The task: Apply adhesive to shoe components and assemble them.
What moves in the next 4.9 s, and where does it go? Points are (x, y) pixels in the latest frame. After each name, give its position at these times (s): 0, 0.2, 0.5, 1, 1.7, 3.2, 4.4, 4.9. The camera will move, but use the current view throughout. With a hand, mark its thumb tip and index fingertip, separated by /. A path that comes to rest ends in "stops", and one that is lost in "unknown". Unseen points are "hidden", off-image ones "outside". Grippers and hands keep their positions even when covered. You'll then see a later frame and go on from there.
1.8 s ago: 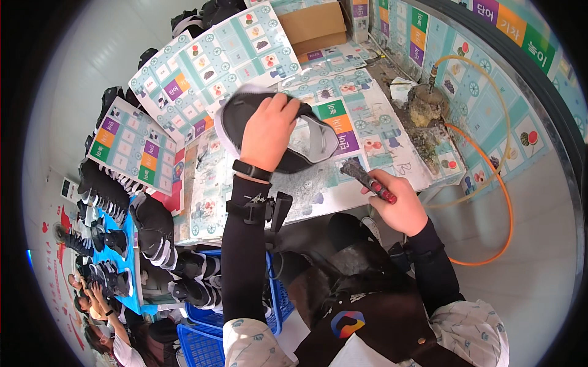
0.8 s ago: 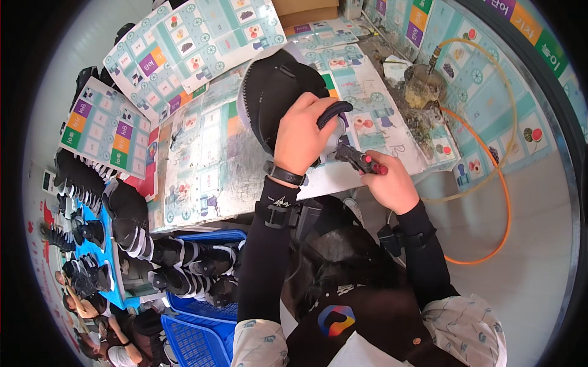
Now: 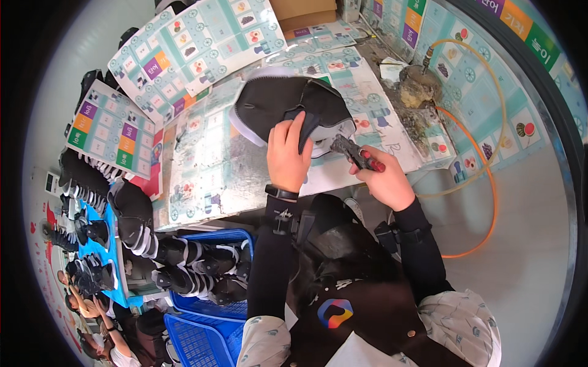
red and black glue spray gun: (356, 154) (371, 149) (366, 159) (358, 172) (366, 168) (392, 135) (391, 122) (364, 174)
black shoe upper with white trim: (292, 108) (292, 109) (294, 116) (292, 130) (292, 133) (269, 165) (281, 142) (281, 143)
left hand: (306, 137)/(302, 111) (318, 143)/(314, 121) (314, 150)/(312, 132) (302, 169)/(297, 150) (303, 169)/(297, 150) (222, 198)/(213, 183) (249, 126)/(250, 129) (250, 125)/(250, 132)
right hand: (362, 173)/(357, 163) (374, 163)/(373, 155) (370, 172)/(371, 165) (361, 187)/(360, 183) (369, 186)/(367, 177) (318, 160)/(320, 146) (388, 136)/(391, 131) (353, 189)/(352, 185)

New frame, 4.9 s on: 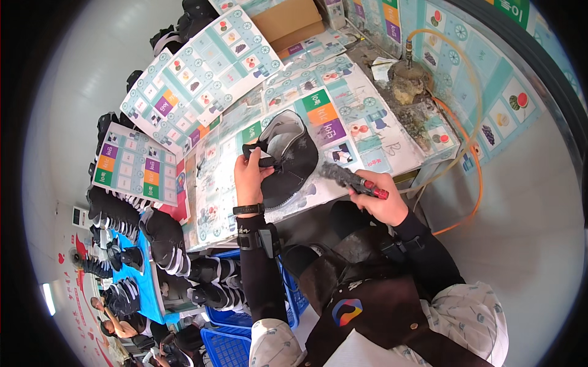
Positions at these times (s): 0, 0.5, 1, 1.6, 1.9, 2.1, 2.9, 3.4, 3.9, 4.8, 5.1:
red and black glue spray gun: (353, 181) (356, 188) (371, 194) (366, 194) (370, 201) (369, 196) (363, 201) (368, 186) (359, 208) (379, 128) (379, 128)
black shoe upper with white trim: (288, 161) (286, 161) (289, 151) (282, 144) (288, 149) (287, 149) (291, 154) (290, 154) (288, 155) (94, 280) (113, 258)
left hand: (256, 149)/(259, 154) (254, 154)/(256, 156) (264, 131)/(260, 127) (255, 127)/(251, 118) (266, 127)/(265, 118) (267, 129)/(266, 120) (271, 134)/(278, 125) (272, 136)/(276, 128) (271, 135)/(272, 128) (71, 297)/(66, 305) (117, 225)/(108, 221)
right hand: (355, 194)/(353, 191) (359, 202)/(357, 194) (370, 209)/(371, 201) (369, 209)/(366, 192) (373, 216)/(372, 206) (370, 215)/(371, 206) (369, 217)/(366, 205) (371, 209)/(367, 198) (371, 221)/(361, 209) (344, 195)/(335, 186) (358, 199)/(351, 192)

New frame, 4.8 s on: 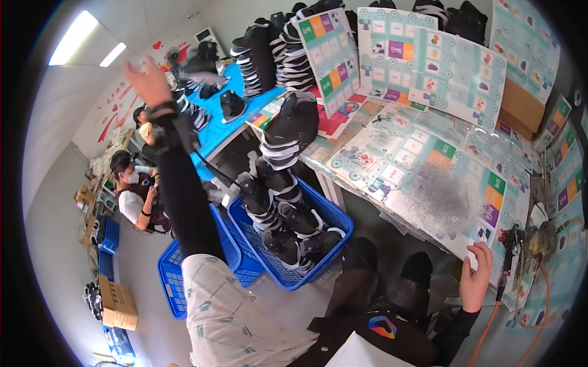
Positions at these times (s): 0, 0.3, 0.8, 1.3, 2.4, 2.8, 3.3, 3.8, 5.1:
black shoe upper with white trim: (295, 119) (295, 119) (305, 122) (304, 121) (440, 237) (448, 243) (444, 242) (442, 250) (437, 243)
left hand: (159, 61)/(142, 60) (284, 72)/(280, 60) (299, 111)/(301, 101) (301, 99)/(304, 95) (412, 200)/(415, 186) (439, 240)/(445, 222) (437, 243)/(442, 224) (409, 240)/(412, 229) (398, 239)/(395, 213)
right hand: (467, 261)/(471, 251) (471, 273)/(474, 265) (469, 276)/(472, 268) (461, 270)/(462, 262) (473, 245)/(480, 218) (478, 245)/(485, 229) (475, 247)/(481, 230) (470, 251)/(477, 236) (469, 245)/(473, 232)

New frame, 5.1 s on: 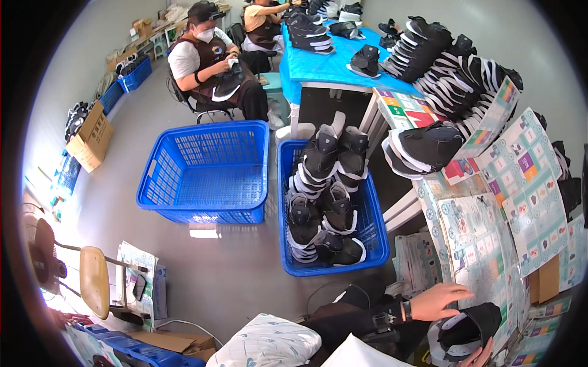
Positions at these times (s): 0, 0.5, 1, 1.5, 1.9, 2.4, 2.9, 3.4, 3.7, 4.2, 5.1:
red and black glue spray gun: (482, 366) (482, 366) (482, 366) (482, 366) (482, 366) (482, 366) (482, 366) (482, 366) (488, 359) (490, 361) (490, 349)
black shoe upper with white trim: (465, 332) (477, 334) (481, 332) (485, 330) (449, 349) (418, 361) (385, 326) (490, 303) (485, 294) (481, 289) (483, 296)
left hand: (455, 314)/(470, 293) (461, 329)/(470, 325) (469, 322)/(473, 318) (468, 321)/(467, 318) (472, 322)/(470, 321) (438, 326)/(433, 326) (401, 318)/(398, 314) (491, 277)/(495, 270) (497, 272)/(494, 274) (495, 268)/(491, 267) (499, 276)/(495, 271)
right hand: (482, 348)/(491, 341) (464, 354)/(473, 350) (479, 360)/(481, 356) (480, 350)/(473, 352) (474, 352)/(474, 346) (432, 365)/(456, 349) (426, 340)/(428, 335) (463, 332)/(452, 331) (476, 358)/(487, 358) (480, 366)/(486, 364) (479, 354)/(481, 352)

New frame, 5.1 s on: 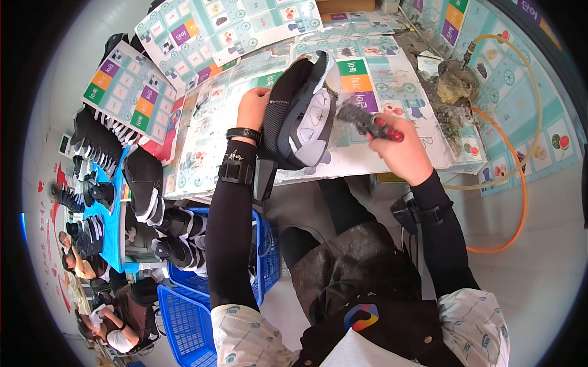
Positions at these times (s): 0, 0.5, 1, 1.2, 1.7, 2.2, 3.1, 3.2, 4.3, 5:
red and black glue spray gun: (369, 123) (371, 125) (373, 130) (367, 143) (379, 124) (360, 133) (368, 138) (367, 141) (365, 130) (366, 137)
black shoe upper with white trim: (301, 112) (300, 113) (301, 113) (303, 112) (301, 79) (313, 89) (319, 99) (318, 99) (304, 110) (300, 118)
left hand: (273, 93)/(270, 96) (271, 93)/(270, 95) (271, 93)/(272, 94) (270, 93)/(271, 95) (259, 71)/(268, 75) (272, 76)/(281, 77) (272, 82)/(281, 81) (271, 83)/(280, 81) (281, 95)/(272, 79) (273, 101)/(271, 84)
right hand: (372, 143)/(371, 137) (376, 144)/(374, 136) (379, 151)/(378, 142) (377, 162)/(374, 157) (388, 149)/(373, 123) (372, 149)/(370, 140) (378, 152)/(377, 144) (377, 157)/(374, 150) (372, 149)/(369, 138) (376, 152)/(372, 143)

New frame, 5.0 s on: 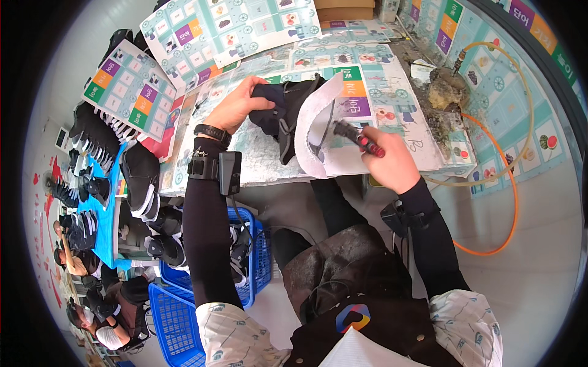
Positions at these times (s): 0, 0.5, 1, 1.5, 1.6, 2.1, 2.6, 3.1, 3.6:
red and black glue spray gun: (358, 139) (365, 138) (349, 133) (346, 156) (356, 140) (366, 139) (367, 142) (360, 159) (357, 168)
black shoe upper with white trim: (296, 119) (286, 130) (301, 138) stops
left hand: (271, 102)/(270, 86) (261, 72)/(269, 79) (277, 96)/(276, 104) stops
right hand: (367, 153)/(364, 145) (371, 159)/(359, 146) (357, 153)/(352, 141) (359, 170)/(357, 167) (362, 161)/(359, 155) (370, 160)/(368, 156) (373, 161)/(372, 156) (368, 178)/(367, 173) (364, 188)/(363, 183)

